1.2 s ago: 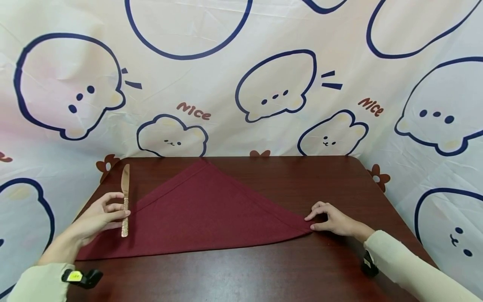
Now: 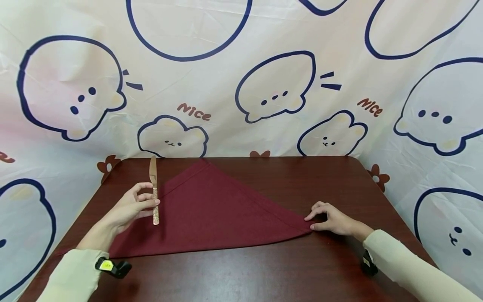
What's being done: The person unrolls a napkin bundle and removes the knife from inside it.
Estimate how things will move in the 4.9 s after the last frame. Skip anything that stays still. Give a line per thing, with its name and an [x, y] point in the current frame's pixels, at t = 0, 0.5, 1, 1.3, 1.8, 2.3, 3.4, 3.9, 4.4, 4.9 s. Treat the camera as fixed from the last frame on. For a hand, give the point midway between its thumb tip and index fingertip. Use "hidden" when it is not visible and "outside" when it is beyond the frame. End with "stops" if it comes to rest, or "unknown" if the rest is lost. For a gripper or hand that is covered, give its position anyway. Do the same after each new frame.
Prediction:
copper-colored table knife: [155, 190] [164, 188] [176, 187] [183, 186] [195, 184] [208, 184] [231, 178] [240, 177] [248, 177] [255, 177]
left hand: [152, 193] [162, 191] [174, 190] [181, 189] [192, 188] [205, 187] [228, 180] [237, 179] [245, 180] [252, 180]

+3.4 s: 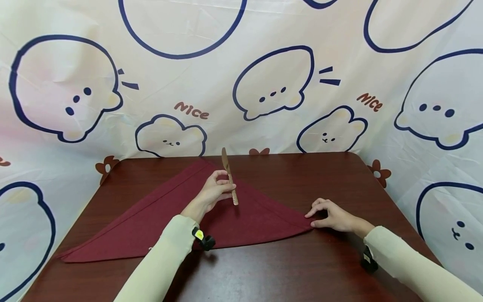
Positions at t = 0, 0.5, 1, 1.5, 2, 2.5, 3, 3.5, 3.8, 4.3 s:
copper-colored table knife: [230, 176] [240, 175] [247, 176] [254, 176] [263, 176] [269, 177] [270, 177] [271, 177] [275, 179] [275, 179]
left hand: [227, 179] [236, 178] [245, 179] [251, 178] [260, 178] [266, 179] stops

